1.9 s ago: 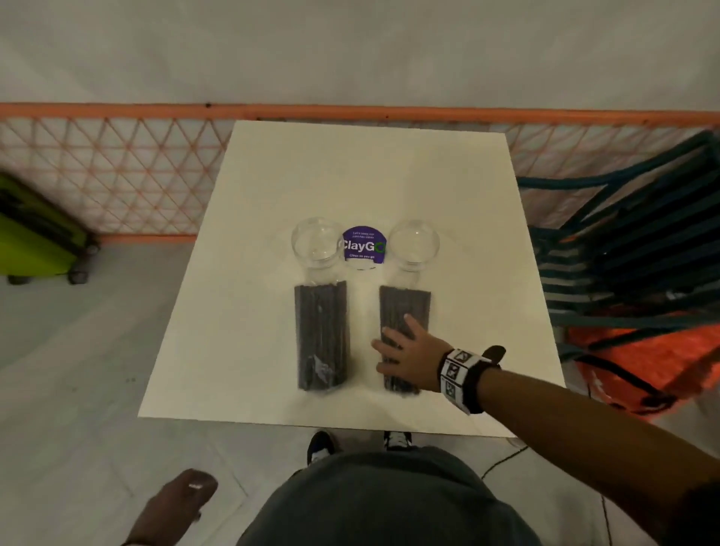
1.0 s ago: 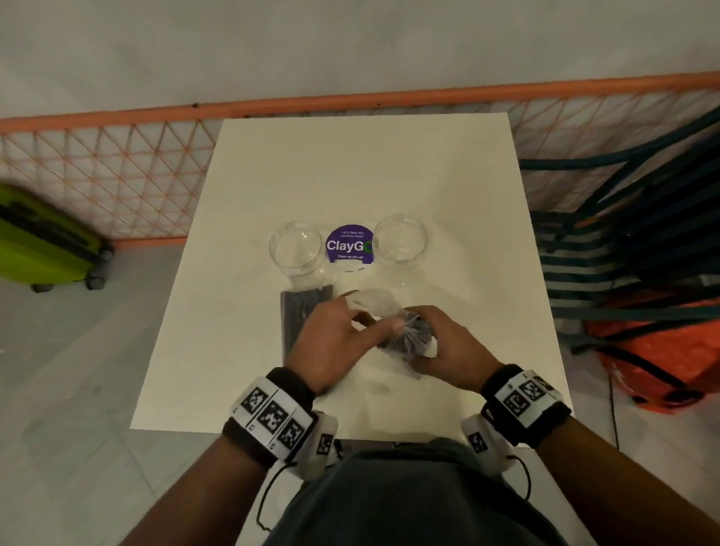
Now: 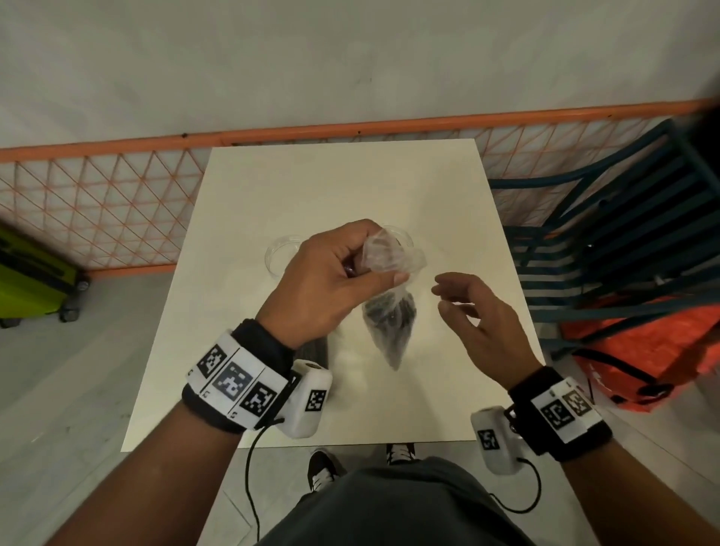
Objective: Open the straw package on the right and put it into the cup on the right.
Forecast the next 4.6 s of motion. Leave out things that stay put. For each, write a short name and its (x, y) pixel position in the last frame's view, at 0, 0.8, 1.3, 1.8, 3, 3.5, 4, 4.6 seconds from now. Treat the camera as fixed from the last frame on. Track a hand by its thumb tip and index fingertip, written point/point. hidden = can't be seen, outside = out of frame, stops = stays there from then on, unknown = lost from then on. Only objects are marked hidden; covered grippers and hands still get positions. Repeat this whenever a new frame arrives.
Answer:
bundle of thin black straws: (390, 321) (393, 334) (401, 327) (388, 344) (379, 344) (387, 352) (394, 347) (391, 306)
clear plastic straw wrapper: (389, 290) (400, 309) (414, 316) (389, 336) (380, 344) (386, 361) (388, 362) (381, 332)
left hand: (404, 270)/(390, 264) (391, 343)/(378, 289) (382, 336)/(378, 314) (385, 361)/(375, 333) (399, 375)/(377, 318) (405, 371)/(385, 341) (400, 387)/(390, 346) (400, 370)/(388, 355)
right hand: (441, 304)/(437, 283) (393, 336)/(403, 317) (391, 350)/(405, 346) (383, 362)/(391, 334) (369, 363)/(373, 327) (381, 383)/(382, 332) (373, 371)/(377, 334) (372, 318)/(372, 298)

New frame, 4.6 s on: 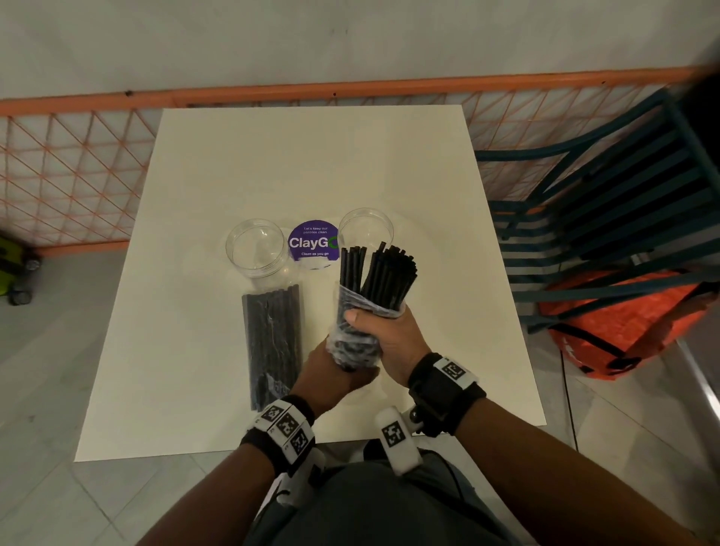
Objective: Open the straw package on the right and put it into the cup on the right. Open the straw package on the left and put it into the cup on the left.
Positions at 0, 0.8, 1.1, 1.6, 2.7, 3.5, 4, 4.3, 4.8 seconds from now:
bundle of thin black straws: (369, 298) (332, 278) (360, 306) (390, 179) (380, 222) (374, 227) stops
bundle of thick black straws: (273, 346) (273, 346) (273, 346) (273, 346) (273, 346) (273, 346) (273, 346) (252, 351) (238, 360)
clear plastic straw wrapper: (358, 331) (328, 307) (337, 351) (401, 152) (423, 157) (452, 294) stops
clear plastic straw wrapper: (273, 346) (273, 346) (273, 346) (273, 346) (273, 346) (273, 346) (273, 346) (252, 351) (238, 364)
left hand: (378, 370)/(366, 350) (343, 357)/(349, 324) (365, 351)/(374, 330) (286, 205)/(334, 223) (303, 360)/(306, 345) (295, 380)/(296, 370) (277, 383)/(258, 360) (293, 402)/(243, 351) (268, 378)/(268, 369)
right hand: (347, 318)/(347, 296) (384, 295)/(338, 274) (337, 309)/(306, 303) (354, 183)/(372, 165) (374, 177)/(399, 164) (438, 291)/(468, 293) (434, 322)/(456, 311) (357, 372)/(364, 359) (289, 378)/(303, 362)

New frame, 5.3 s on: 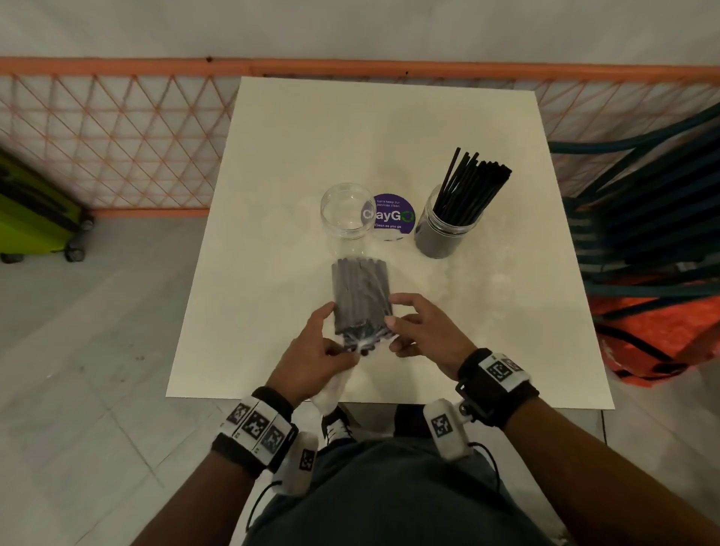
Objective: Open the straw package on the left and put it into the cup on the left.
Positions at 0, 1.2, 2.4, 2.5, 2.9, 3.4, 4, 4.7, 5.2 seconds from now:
bundle of thick black straws: (362, 303) (355, 290) (348, 280) (352, 283) (350, 294) (362, 291) (369, 292) (356, 281) (345, 288)
clear plastic straw wrapper: (362, 310) (349, 274) (342, 249) (346, 257) (345, 284) (363, 290) (359, 310) (341, 313) (343, 310)
left hand: (360, 355)/(337, 304) (369, 265)/(365, 251) (366, 312)/(335, 254) (368, 314)/(344, 273) (371, 321)/(348, 291) (365, 323)/(352, 298) (364, 312)/(349, 276) (358, 328)/(345, 302) (363, 329)/(358, 320)
right hand: (387, 318)/(388, 301) (343, 326)/(363, 256) (344, 309)/(359, 273) (348, 312)/(354, 274) (355, 324)/(359, 293) (355, 320)/(366, 263) (361, 329)/(364, 286) (340, 306)/(352, 278) (325, 286)/(335, 259)

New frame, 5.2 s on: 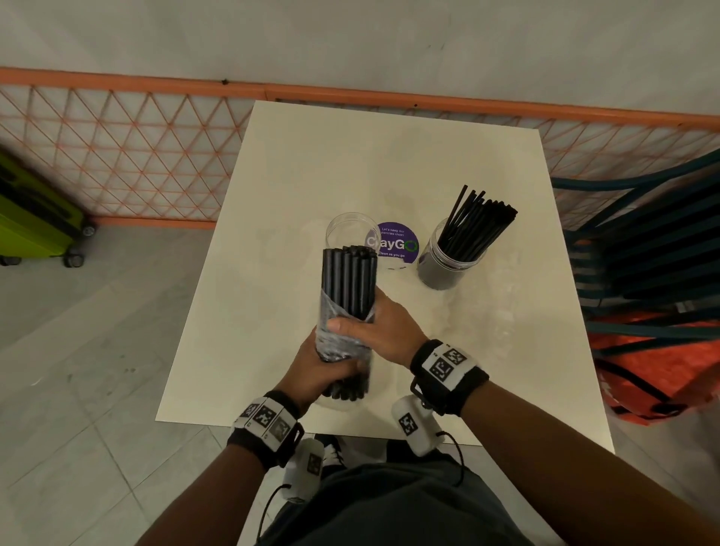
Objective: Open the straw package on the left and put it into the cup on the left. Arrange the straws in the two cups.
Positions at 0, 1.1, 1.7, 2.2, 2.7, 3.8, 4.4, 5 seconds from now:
bundle of thick black straws: (348, 320) (324, 297) (398, 163) (370, 192) (360, 234) (366, 228) (366, 228) (372, 218)
clear plastic straw wrapper: (344, 343) (296, 310) (420, 106) (385, 136) (422, 128) (473, 343) stops
left hand: (364, 364)/(359, 354) (281, 228)/(339, 294) (362, 173)/(371, 164) (355, 186)/(355, 184) (371, 181)/(366, 175) (351, 337)/(350, 332) (374, 238)/(341, 203) (396, 236)/(372, 205)
right hand: (328, 320)/(339, 290) (332, 320)/(316, 263) (366, 184)/(387, 163) (343, 195)/(377, 181) (386, 185)/(405, 178) (484, 324)/(519, 336) (510, 291)/(520, 291) (372, 230)/(394, 179)

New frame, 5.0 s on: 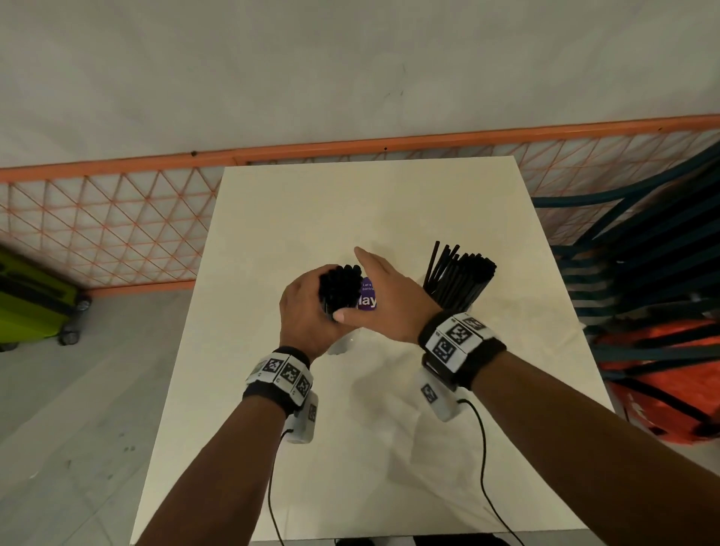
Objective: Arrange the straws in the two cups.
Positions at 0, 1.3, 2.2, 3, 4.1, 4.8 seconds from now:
left hand: (366, 313)/(340, 276) (358, 323)/(295, 251) (469, 300)/(454, 270) (467, 296)/(453, 258) (466, 297)/(444, 261) (487, 302)/(460, 259)
right hand: (338, 311)/(358, 248) (354, 297)/(381, 242) (453, 284)/(476, 238) (451, 285)/(478, 235) (440, 283)/(457, 246) (479, 288)/(497, 250)

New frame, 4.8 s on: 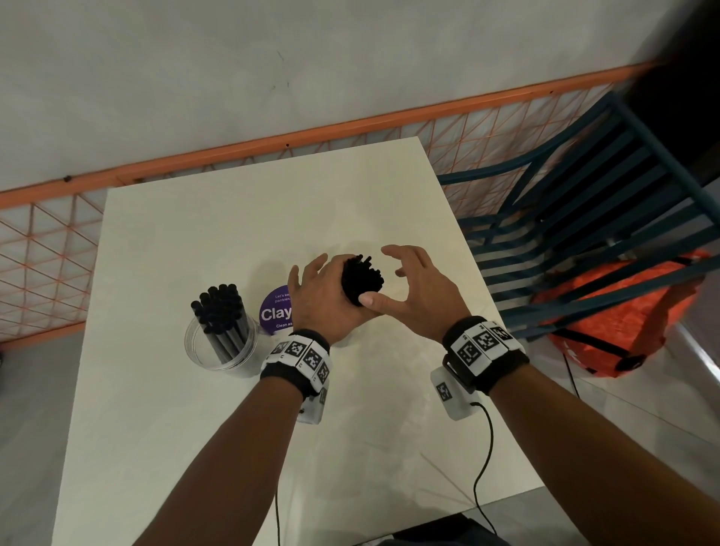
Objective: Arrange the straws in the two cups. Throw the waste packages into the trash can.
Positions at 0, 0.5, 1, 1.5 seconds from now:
bundle of thin black straws: (361, 280) (356, 285) (348, 295) (348, 295)
clear plastic straw wrapper: hidden hidden (420, 366) (391, 424)
clear plastic straw wrapper: hidden hidden (412, 425) (387, 443)
left hand: (383, 301)/(355, 260) (389, 313)/(343, 252) (416, 465)/(373, 383) (390, 428)/(405, 423)
right hand: (362, 293)/(384, 247) (422, 288)/(437, 257) (398, 390)/(412, 326) (387, 452)/(385, 403)

